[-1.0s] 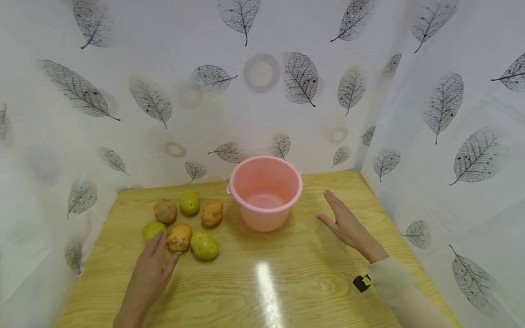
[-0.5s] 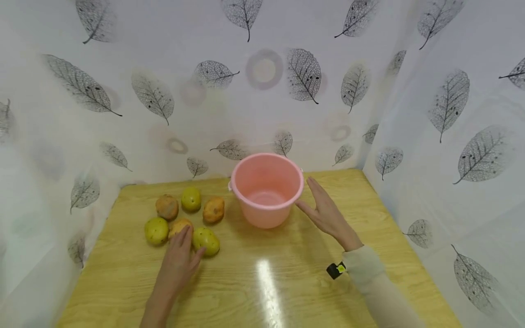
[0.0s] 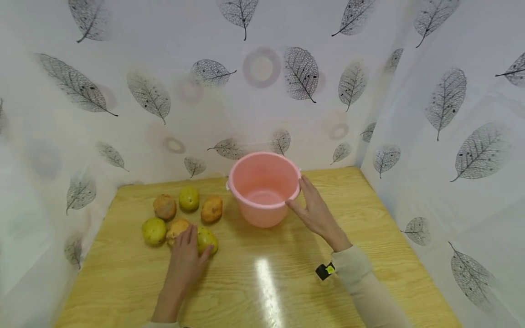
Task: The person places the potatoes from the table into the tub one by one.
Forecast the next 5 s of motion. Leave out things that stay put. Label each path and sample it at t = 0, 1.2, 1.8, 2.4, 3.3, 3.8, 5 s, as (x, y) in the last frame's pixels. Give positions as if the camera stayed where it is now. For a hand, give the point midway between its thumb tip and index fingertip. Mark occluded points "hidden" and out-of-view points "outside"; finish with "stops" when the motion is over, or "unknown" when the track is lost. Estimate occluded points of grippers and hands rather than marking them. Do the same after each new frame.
yellow-green potato: (205, 241) (207, 241) (207, 239) (208, 238) (206, 236) (202, 220) (225, 177)
left hand: (202, 236) (209, 240) (209, 239) (208, 239) (204, 239) (199, 220) (223, 176)

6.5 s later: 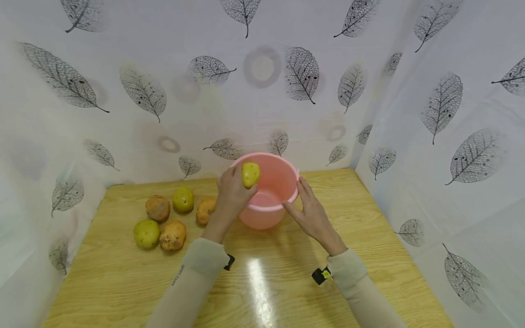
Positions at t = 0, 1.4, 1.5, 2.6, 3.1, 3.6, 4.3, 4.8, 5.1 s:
yellow-green potato: (249, 175) (251, 197) stops
left hand: (249, 175) (238, 177) (231, 180) (169, 212) (165, 235) (169, 240) (174, 237) stops

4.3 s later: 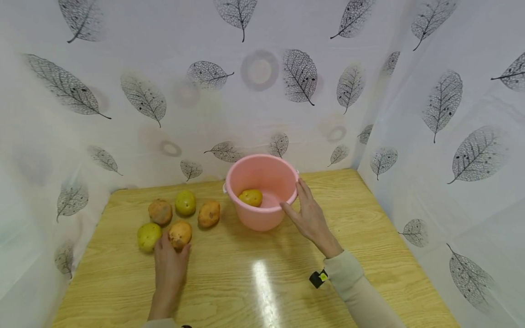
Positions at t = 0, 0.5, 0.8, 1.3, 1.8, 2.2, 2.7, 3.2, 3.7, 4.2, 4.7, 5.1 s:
orange-brown potato with dark spots: (180, 235) (180, 232) (180, 232) (180, 232) (178, 223) (178, 217) (180, 205) (193, 190) (212, 179) (232, 175) (255, 173) (261, 173)
left hand: (176, 240) (175, 237) (175, 237) (176, 236) (174, 228) (174, 221) (176, 209) (188, 194) (207, 181) (228, 176) (251, 173) (256, 173)

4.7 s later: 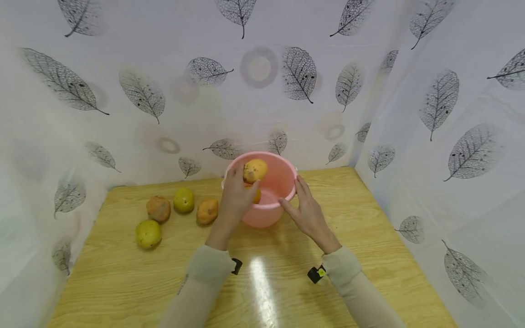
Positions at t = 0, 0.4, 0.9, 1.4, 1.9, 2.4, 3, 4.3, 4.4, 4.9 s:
orange-brown potato with dark spots: (254, 170) (260, 171) (262, 173) (262, 188) (263, 203) hidden hidden hidden hidden hidden
left hand: (250, 170) (255, 171) (257, 172) (252, 172) (218, 172) (179, 183) (144, 201) (127, 234) (130, 234) (142, 234)

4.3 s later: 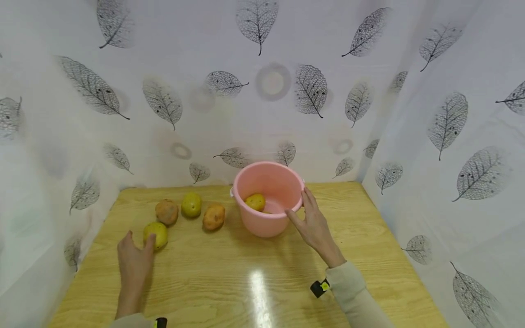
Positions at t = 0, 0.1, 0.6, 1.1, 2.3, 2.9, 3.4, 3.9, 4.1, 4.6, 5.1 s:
yellow-green potato: (156, 236) (156, 236) (157, 235) (157, 235) (155, 226) (157, 215) (162, 205) (177, 194) (188, 189) (216, 180) (246, 179)
left hand: (138, 234) (140, 234) (151, 234) (153, 236) (151, 226) (152, 214) (158, 204) (174, 193) (184, 188) (215, 179) (246, 178)

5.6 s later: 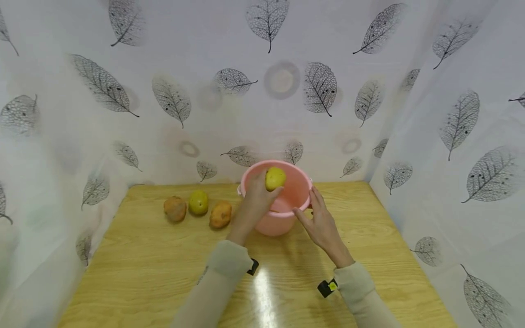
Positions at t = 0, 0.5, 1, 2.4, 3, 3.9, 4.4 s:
yellow-green potato: (275, 179) (283, 183) (282, 201) stops
left hand: (275, 177) (282, 182) (282, 183) (217, 181) (205, 188) (210, 211) (216, 215)

